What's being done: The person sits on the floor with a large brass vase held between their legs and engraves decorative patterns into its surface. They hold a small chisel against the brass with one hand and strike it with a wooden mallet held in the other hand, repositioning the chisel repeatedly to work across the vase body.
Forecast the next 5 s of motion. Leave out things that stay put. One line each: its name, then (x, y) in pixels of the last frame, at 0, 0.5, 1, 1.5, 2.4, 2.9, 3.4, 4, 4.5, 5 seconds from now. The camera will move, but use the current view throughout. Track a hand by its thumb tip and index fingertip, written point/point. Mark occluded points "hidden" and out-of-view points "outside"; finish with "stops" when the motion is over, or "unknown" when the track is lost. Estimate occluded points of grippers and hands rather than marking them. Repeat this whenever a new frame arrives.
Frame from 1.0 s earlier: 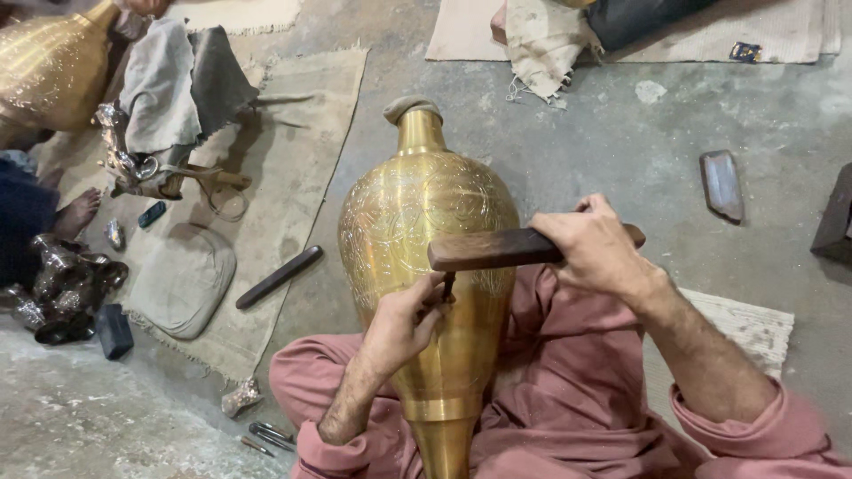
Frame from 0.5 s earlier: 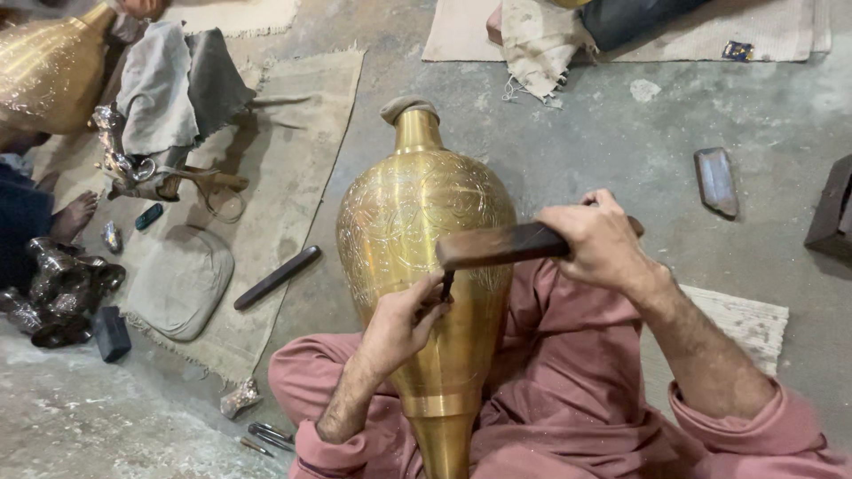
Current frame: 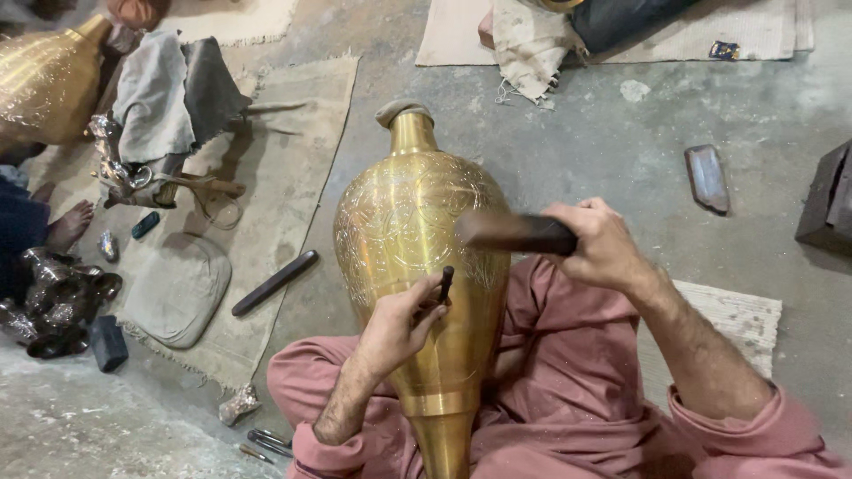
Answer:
flat dark wooden mallet: (532, 234) (544, 231) (557, 226) (550, 212) (529, 236) (533, 235) (544, 228) (532, 268) stops
small dark metal chisel: (445, 285) (443, 288) (439, 287) (439, 287) (439, 292) (440, 297) (439, 302) (441, 311) stops
left hand: (442, 310)/(442, 278) (440, 312)/(441, 276) (437, 313)/(437, 276) (437, 314)/(436, 278) (437, 318)/(437, 282) (437, 322)/(437, 285) (435, 326)/(436, 289) (437, 333)/(440, 299) (435, 336)/(436, 301) (434, 340)/(436, 305)
right hand: (541, 250)/(537, 226) (539, 252)/(540, 230) (540, 253)/(544, 232) (537, 255)/(535, 236) (519, 256)/(520, 236) (523, 264)/(523, 238) (525, 264)/(527, 241) (544, 266)/(536, 248) (544, 269)/(532, 253) (545, 274)/(533, 253)

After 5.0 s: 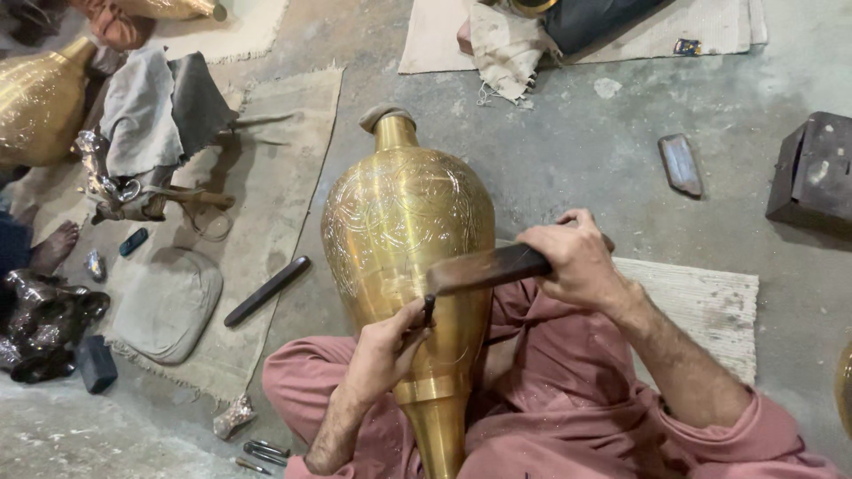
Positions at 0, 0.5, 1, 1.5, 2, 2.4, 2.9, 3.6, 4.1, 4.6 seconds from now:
flat dark wooden mallet: (516, 262) (514, 264) (507, 266) (503, 261) (486, 267) (519, 205) (493, 260) (452, 263) stops
small dark metal chisel: (429, 311) (427, 316) (424, 318) (421, 324) (418, 332) (372, 315) (401, 308) (417, 314) stops
left hand: (426, 335)/(426, 300) (423, 340)/(423, 303) (421, 342)/(420, 305) (421, 346)/(415, 312) (423, 353)/(418, 327) (387, 330)/(373, 307) (415, 326)/(403, 301) (422, 331)/(414, 309) stops
right hand: (531, 265)/(518, 244) (520, 268)/(511, 249) (523, 270)/(508, 249) (511, 265)/(502, 243) (508, 268)/(486, 252) (503, 268)/(511, 222) (528, 271)/(511, 249) (476, 261)/(468, 243) stops

